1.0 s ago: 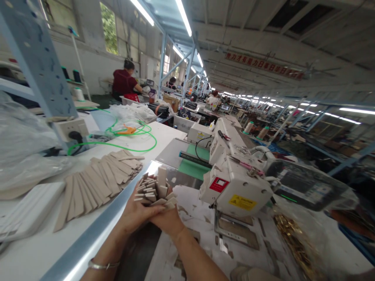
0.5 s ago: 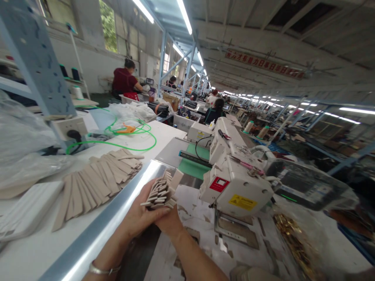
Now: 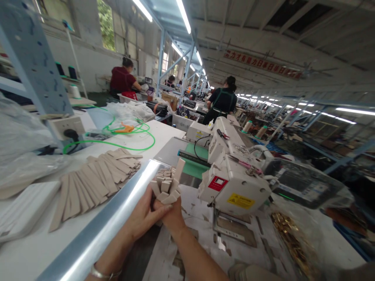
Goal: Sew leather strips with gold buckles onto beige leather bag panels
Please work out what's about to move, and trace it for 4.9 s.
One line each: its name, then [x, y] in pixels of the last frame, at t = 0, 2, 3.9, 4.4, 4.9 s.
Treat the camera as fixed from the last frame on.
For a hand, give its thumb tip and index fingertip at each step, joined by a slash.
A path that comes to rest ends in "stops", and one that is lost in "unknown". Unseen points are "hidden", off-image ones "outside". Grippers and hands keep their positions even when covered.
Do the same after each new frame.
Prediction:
bundle of beige leather strips: [167, 187] [158, 192] [173, 184] stops
left hand: [168, 204]/[164, 180] [152, 182]/[157, 178] [168, 203]/[156, 190] [169, 200]/[164, 192] [164, 201]/[163, 194]
right hand: [154, 192]/[158, 178] [151, 203]/[155, 185] [158, 191]/[169, 181] [178, 183]/[166, 185] [156, 195]/[170, 179]

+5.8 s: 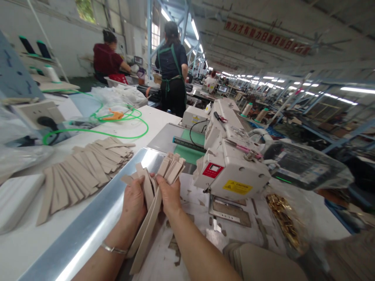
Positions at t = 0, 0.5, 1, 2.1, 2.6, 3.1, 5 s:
bundle of beige leather strips: [162, 191] [160, 195] [160, 192] [164, 174] [163, 174] [171, 173] [150, 180]
small bunch of beige leather strips: [144, 183] [96, 177] [71, 177] hidden hidden hidden hidden
left hand: [143, 176]/[150, 175] [89, 153]/[95, 155] [86, 150]/[56, 151] [154, 207]/[152, 186] [151, 203]/[150, 193] [149, 204]/[148, 197] [131, 186]/[140, 187]
right hand: [158, 175]/[165, 167] [163, 174]/[165, 175] [161, 175]/[165, 174] [146, 181]/[154, 170] [143, 184]/[151, 175] [157, 173]/[170, 163] [135, 191]/[142, 179]

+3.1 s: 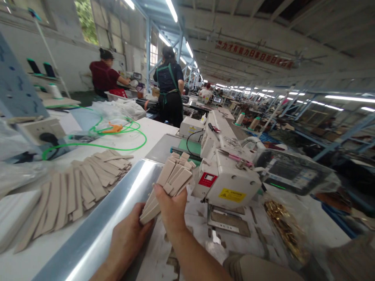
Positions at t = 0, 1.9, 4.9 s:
bundle of beige leather strips: [169, 183] [148, 192] [155, 191]
left hand: [147, 216]/[146, 209] [130, 198]/[139, 200] [94, 179]/[90, 175]
right hand: [155, 184]/[168, 174] [134, 204]/[141, 191] [144, 198]/[153, 188]

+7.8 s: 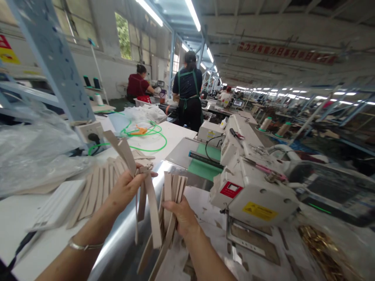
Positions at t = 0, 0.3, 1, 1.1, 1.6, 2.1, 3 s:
handful of beige leather strips: [139, 176] [138, 169] [139, 183] [136, 180] [131, 171] [127, 167] hidden
left hand: [149, 173]/[147, 174] [152, 168]/[146, 166] [156, 181]/[150, 179] [155, 178]/[147, 176] [138, 172]/[136, 167] [151, 189]/[151, 178] unknown
right hand: [163, 204]/[164, 193] [170, 198]/[171, 189] [164, 203]/[165, 193] [166, 202]/[167, 192] [168, 200]/[169, 191] [171, 196]/[173, 188] [157, 216]/[182, 181]

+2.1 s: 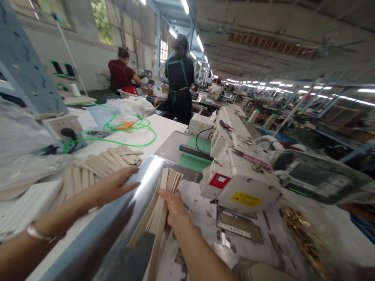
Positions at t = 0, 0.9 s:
bundle of beige leather strips: [162, 203] [148, 204]
right hand: [159, 191]/[162, 183] [141, 214]/[168, 176]

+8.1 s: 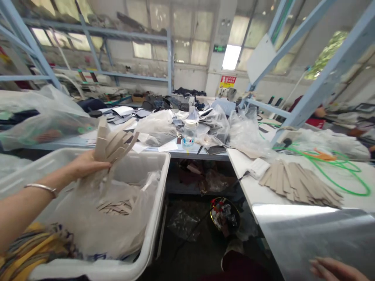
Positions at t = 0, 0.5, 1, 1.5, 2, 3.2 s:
thick uneven bundle of beige leather strips: [107, 156] [137, 123] [258, 168] outside outside outside
left hand: [116, 161]/[108, 160] [148, 132]/[140, 132] unknown

